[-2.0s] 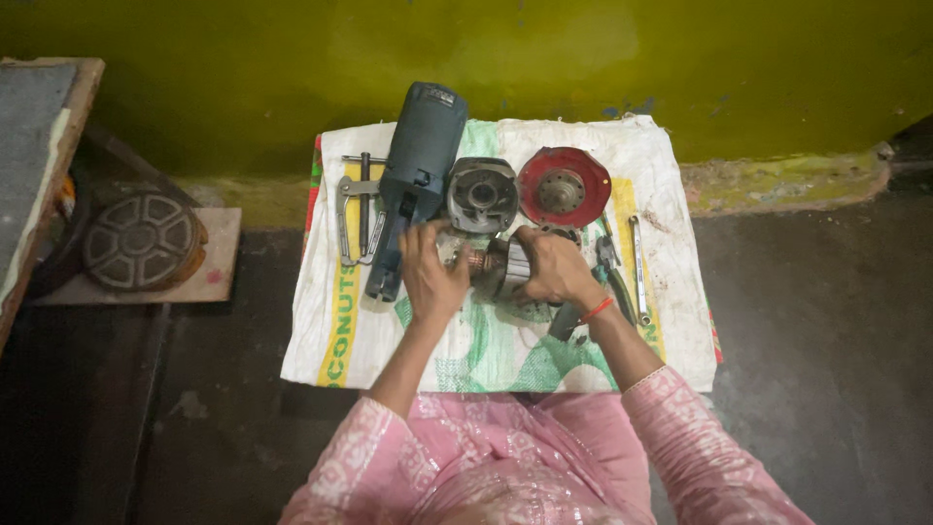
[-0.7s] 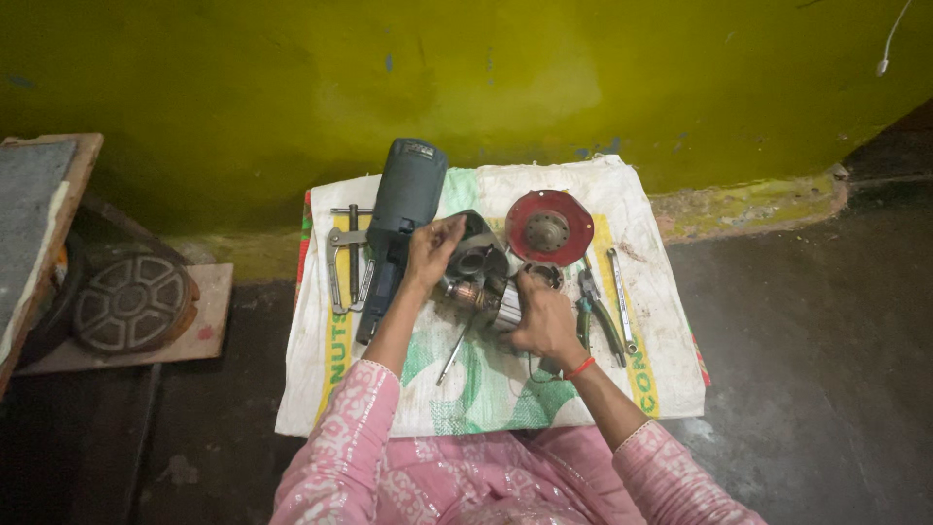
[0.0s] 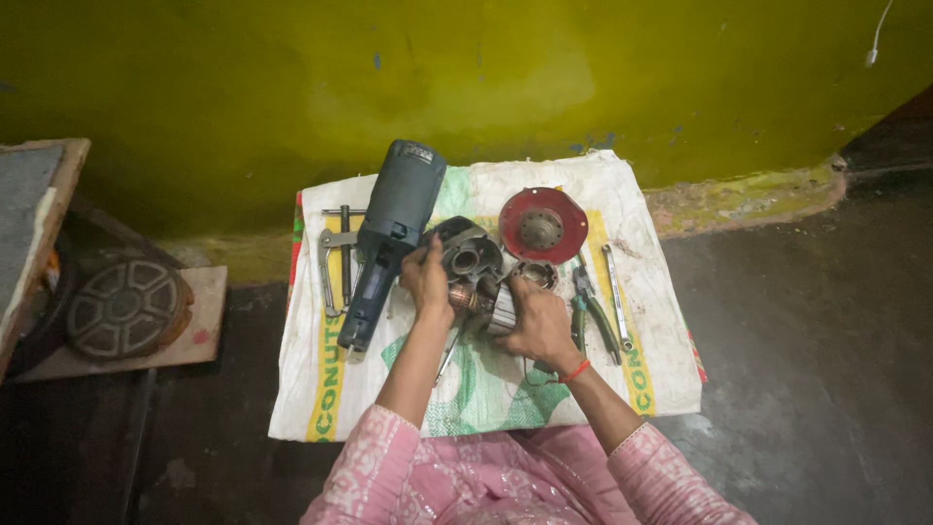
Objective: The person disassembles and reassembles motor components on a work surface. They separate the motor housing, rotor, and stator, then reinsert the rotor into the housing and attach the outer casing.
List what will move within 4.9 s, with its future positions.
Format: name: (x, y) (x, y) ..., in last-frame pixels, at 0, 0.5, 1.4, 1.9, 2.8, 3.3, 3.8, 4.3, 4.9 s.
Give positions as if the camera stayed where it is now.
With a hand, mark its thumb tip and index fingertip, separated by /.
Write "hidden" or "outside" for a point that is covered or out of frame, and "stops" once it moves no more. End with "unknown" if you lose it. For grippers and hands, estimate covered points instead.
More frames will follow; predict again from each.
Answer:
grey metal gear housing: (466, 251) (470, 251) (466, 231) (450, 246) (469, 247) (472, 239) stops
motor rotor with copper commutator: (496, 305) (507, 304) (526, 298) (521, 292) stops
left hand: (435, 239)/(434, 245) (441, 236)/(445, 237) (447, 229)/(437, 218) (442, 253)/(422, 232) (485, 295)/(449, 229) (491, 285)/(458, 225) (487, 287)/(458, 221) (499, 272)/(458, 220) (503, 261)/(452, 213)
right hand: (494, 335)/(512, 289) (499, 339)/(516, 282) (518, 331)/(539, 279) (512, 325)/(537, 277) (518, 325)/(542, 272) stops

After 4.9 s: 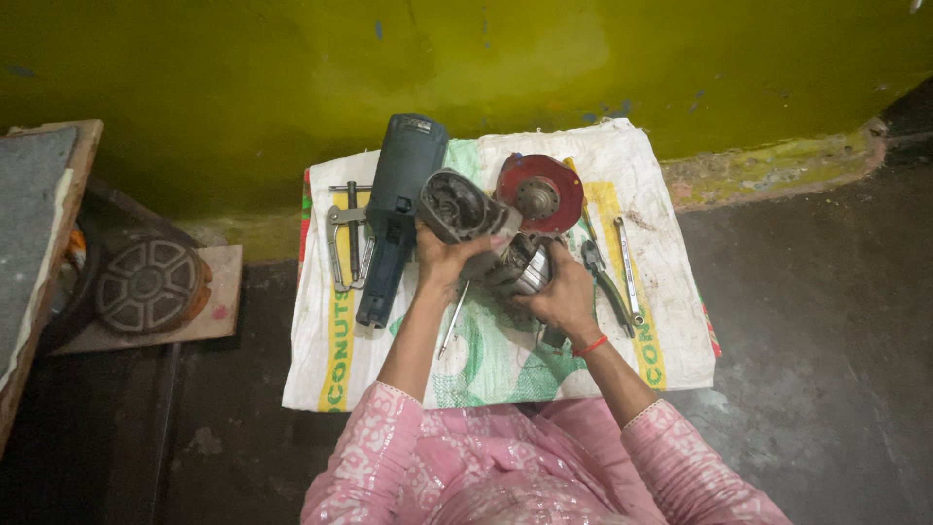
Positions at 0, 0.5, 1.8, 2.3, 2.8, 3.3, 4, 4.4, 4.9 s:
dark blue motor casing with handle: (399, 200) (399, 200) (399, 200) (399, 200) (399, 200) (401, 193) (399, 204) (413, 200) (459, 257)
grey metal gear housing: (468, 216) (479, 196) (447, 229) (477, 220) (469, 226) (455, 219) stops
motor rotor with copper commutator: (523, 267) (528, 260) (518, 270) (520, 263) (519, 262) (512, 264) (511, 266) (515, 262) (510, 287)
left hand: (500, 240)/(449, 192) (498, 244)/(475, 197) (475, 243)/(470, 211) (479, 230)/(479, 203) (488, 225)/(481, 209) (448, 250)/(396, 218) (421, 279)/(396, 249) (424, 299)/(393, 255) (402, 324)/(398, 259)
right hand: (512, 300)/(540, 244) (517, 296)/(550, 248) (504, 295)/(545, 263) (505, 284)/(549, 260) (508, 280)/(544, 259) (506, 281)/(543, 258) (508, 285)/(542, 259) (507, 284)/(543, 257) (507, 285)/(535, 264)

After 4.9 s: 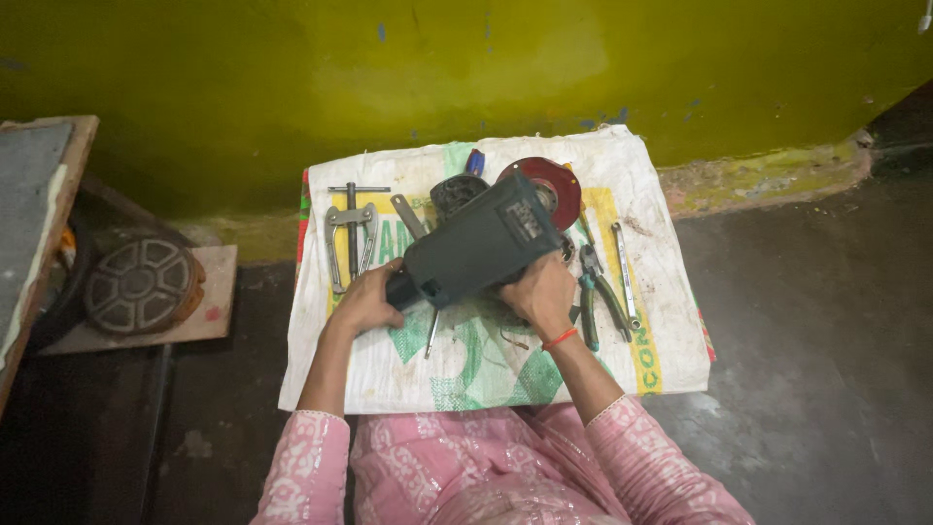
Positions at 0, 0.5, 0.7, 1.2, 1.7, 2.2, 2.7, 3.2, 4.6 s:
dark blue motor casing with handle: (459, 258) (449, 261) (455, 259) (447, 267) (447, 275) (448, 277) (449, 277) (447, 273) (440, 268)
left hand: (400, 324)/(398, 259) (421, 325)/(406, 254) (422, 330)/(404, 250) (424, 315)/(398, 257) (408, 321)/(399, 263) (409, 321)/(398, 263) (403, 327)/(401, 284) (401, 327)/(400, 279) (396, 333)/(390, 255)
right hand: (505, 287)/(533, 268) (538, 269)/(560, 235) (558, 220)/(556, 184) (493, 255)/(503, 188) (504, 283)/(523, 205) (628, 217)/(582, 170) (598, 281)/(545, 209) (575, 227)/(564, 177) (635, 227)/(548, 190)

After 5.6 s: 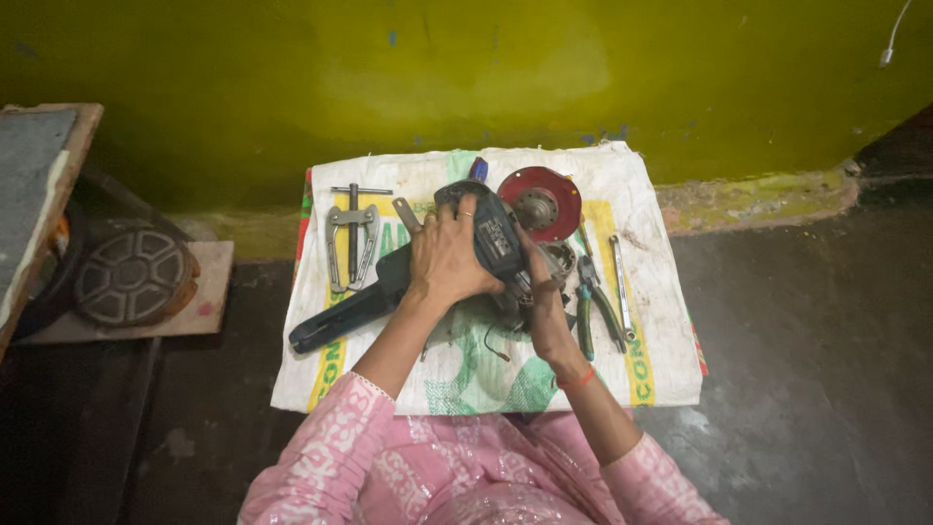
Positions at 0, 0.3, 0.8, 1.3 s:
right hand: (555, 283)/(520, 228) (629, 290)/(548, 246) (616, 284)/(551, 231) (573, 220)/(529, 179)

